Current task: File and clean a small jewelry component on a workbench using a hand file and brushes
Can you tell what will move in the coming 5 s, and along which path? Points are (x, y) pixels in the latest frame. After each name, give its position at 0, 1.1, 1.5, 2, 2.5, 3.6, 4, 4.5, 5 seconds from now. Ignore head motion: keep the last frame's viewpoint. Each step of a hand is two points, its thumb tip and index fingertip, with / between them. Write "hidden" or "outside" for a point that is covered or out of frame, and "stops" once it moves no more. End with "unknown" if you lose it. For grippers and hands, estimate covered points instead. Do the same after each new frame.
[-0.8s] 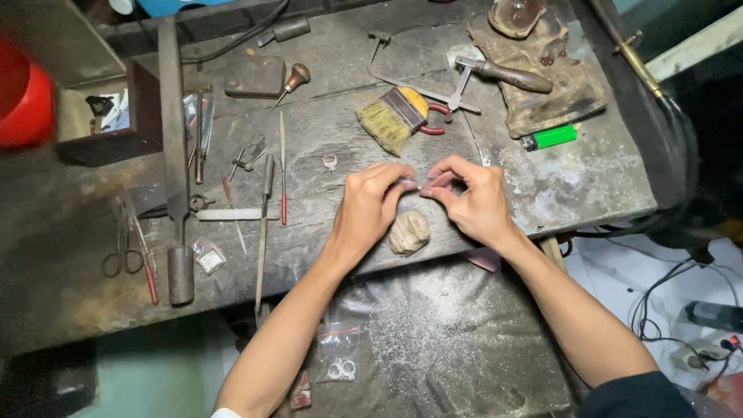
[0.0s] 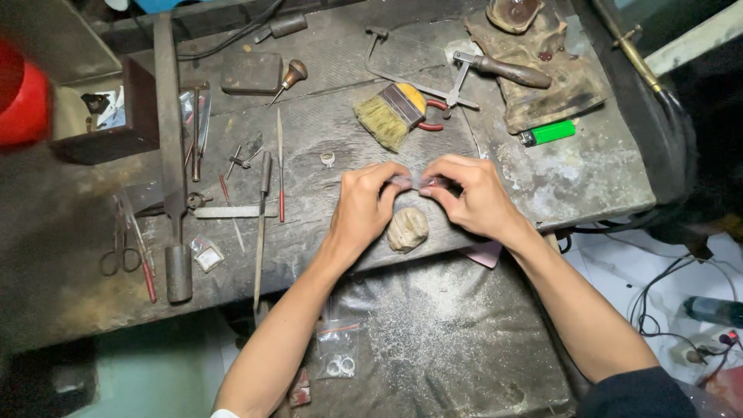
small clear zip bag with red strip: (416, 182) (418, 177) (415, 173) (411, 173) (409, 169) (371, 178) (322, 145) (284, 134) (284, 134)
patterned silver ring: hidden hidden hidden hidden hidden (370, 206) (370, 206) (407, 203) (429, 220)
left hand: (405, 182)/(411, 181) (409, 178)/(410, 166) (407, 174)/(406, 156) (404, 174)/(402, 164) (398, 172)/(397, 158) (377, 170)/(371, 174) (327, 185)/(316, 183) (418, 210)/(405, 193) (439, 226)/(422, 210)
right hand: (423, 187)/(419, 181) (432, 178)/(425, 173) (429, 179)/(426, 171) (426, 181)/(424, 169) (425, 179)/(427, 162) (391, 180)/(395, 188) (343, 145)/(338, 121) (416, 200)/(410, 192) (444, 212)/(435, 208)

